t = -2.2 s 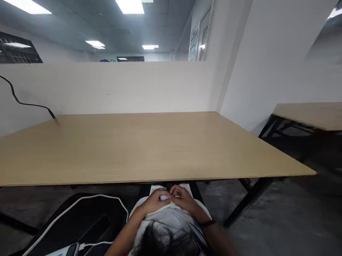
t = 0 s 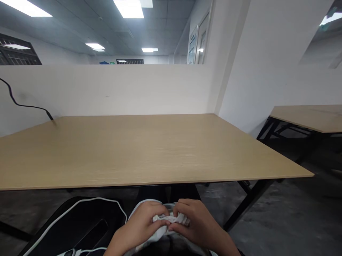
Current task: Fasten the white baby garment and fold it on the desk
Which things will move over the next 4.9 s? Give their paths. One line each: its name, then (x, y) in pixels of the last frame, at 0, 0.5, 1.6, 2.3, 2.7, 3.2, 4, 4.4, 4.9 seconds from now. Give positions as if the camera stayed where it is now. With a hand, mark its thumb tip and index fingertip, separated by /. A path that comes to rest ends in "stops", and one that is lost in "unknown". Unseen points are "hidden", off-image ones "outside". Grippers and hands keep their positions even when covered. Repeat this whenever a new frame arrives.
white patterned baby shirt: (169, 225) (168, 227) (170, 226) (170, 225) (170, 226) (171, 224) (170, 235) (171, 228) (179, 200)
left hand: (171, 223)/(171, 223) (166, 213)/(172, 219) (171, 216)/(169, 214) (169, 210)/(169, 216) (170, 213)/(169, 213) (166, 207)/(167, 213) (142, 198)/(145, 205) (153, 224)/(152, 223) (143, 174)/(149, 162)
right hand: (170, 228)/(174, 220) (172, 217)/(174, 220) (175, 211)/(169, 213) (170, 212)/(170, 215) (171, 216)/(173, 223) unknown

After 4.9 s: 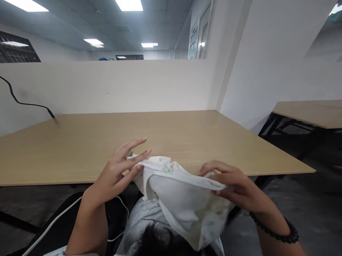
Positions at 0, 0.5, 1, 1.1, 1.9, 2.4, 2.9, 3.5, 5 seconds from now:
white patterned baby shirt: (179, 196) (236, 203) (226, 188) (224, 188) (175, 178) (170, 163) (166, 154) stops
left hand: (143, 170)/(149, 158) (181, 251)/(195, 204) (189, 218)/(191, 194) (192, 214)/(194, 201) (145, 159)/(144, 163) (149, 123)/(140, 130) (141, 141)/(135, 142) (147, 135)/(148, 132) (163, 138)/(161, 138)
right hand: (213, 193)/(205, 191) (230, 166)/(235, 173) (227, 152)/(218, 156) (233, 162)/(216, 157) (220, 158)/(214, 155) (188, 118)/(194, 124) (191, 135)/(193, 135) (182, 140)/(183, 137) (169, 144)/(169, 144)

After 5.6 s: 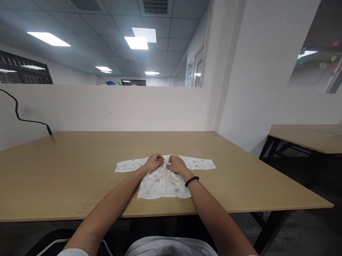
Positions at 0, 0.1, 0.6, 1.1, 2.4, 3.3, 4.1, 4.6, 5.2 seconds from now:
left hand: (163, 163)/(163, 162) (163, 163)/(163, 162) (163, 165)/(164, 164) (164, 163)/(164, 163) (163, 167)/(164, 168) (166, 167)/(164, 169) (164, 168)/(163, 170) (164, 166)/(163, 169) (163, 167)/(162, 167)
right hand: (168, 166)/(170, 163) (170, 164)/(170, 163) (169, 162)/(167, 163) (167, 165)/(166, 164) (170, 166)/(168, 166) stops

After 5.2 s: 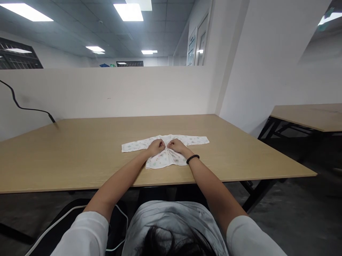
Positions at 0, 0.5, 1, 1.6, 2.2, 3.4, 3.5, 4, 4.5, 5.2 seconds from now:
left hand: (164, 147)/(163, 148) (165, 150)/(162, 151) (168, 150)/(165, 152) (167, 149)/(165, 150) (167, 148)/(165, 151) (165, 150)/(165, 148) (165, 150)/(165, 148) (165, 150)/(165, 146) (162, 150)/(164, 142) (176, 174)/(178, 160)
right hand: (169, 147)/(169, 149) (168, 152)/(172, 151) (169, 151)/(174, 149) (169, 147)/(168, 149) (166, 150)/(166, 149) (168, 147)/(168, 149) (168, 148)/(168, 149) (166, 149)/(167, 150) (168, 160)/(174, 156) (171, 141)/(170, 140)

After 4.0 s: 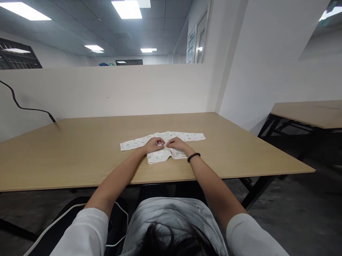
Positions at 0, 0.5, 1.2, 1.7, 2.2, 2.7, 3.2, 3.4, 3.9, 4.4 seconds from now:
white patterned baby shirt: (167, 147) (166, 148) (163, 153) stops
left hand: (165, 148)/(165, 144) (162, 149)/(163, 141) (175, 172)/(177, 158) (170, 171)/(174, 171) (170, 173)/(172, 174) (153, 139)/(151, 138) (150, 133)/(151, 131) (159, 142)/(161, 137) (161, 147)/(164, 141) (159, 143)/(158, 134)
right hand: (166, 147)/(167, 148) (167, 158)/(173, 154) (171, 140)/(169, 139) (165, 139)/(163, 139) (162, 141)/(161, 142) (181, 138)/(182, 139) (179, 133)/(178, 131) (169, 141)/(168, 137) (165, 147)/(163, 143) (168, 141)/(169, 136)

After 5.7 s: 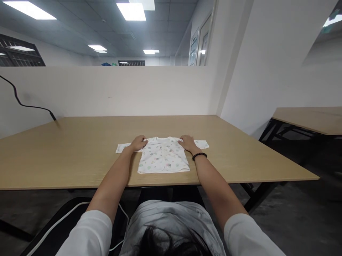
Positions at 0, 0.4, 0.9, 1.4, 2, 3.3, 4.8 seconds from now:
white patterned baby shirt: (164, 154) (162, 160) (164, 121) (166, 153) stops
left hand: (147, 142)/(146, 142) (147, 144)/(144, 147) (142, 118)/(138, 121) (146, 166)/(146, 154) (118, 159)/(112, 160) (121, 149)/(115, 140) (155, 178)/(154, 162)
right hand: (179, 142)/(179, 141) (180, 140)/(182, 141) (186, 115)/(186, 117) (189, 158)/(189, 157) (212, 153)/(218, 154) (177, 172)/(176, 154) (174, 168)/(172, 161)

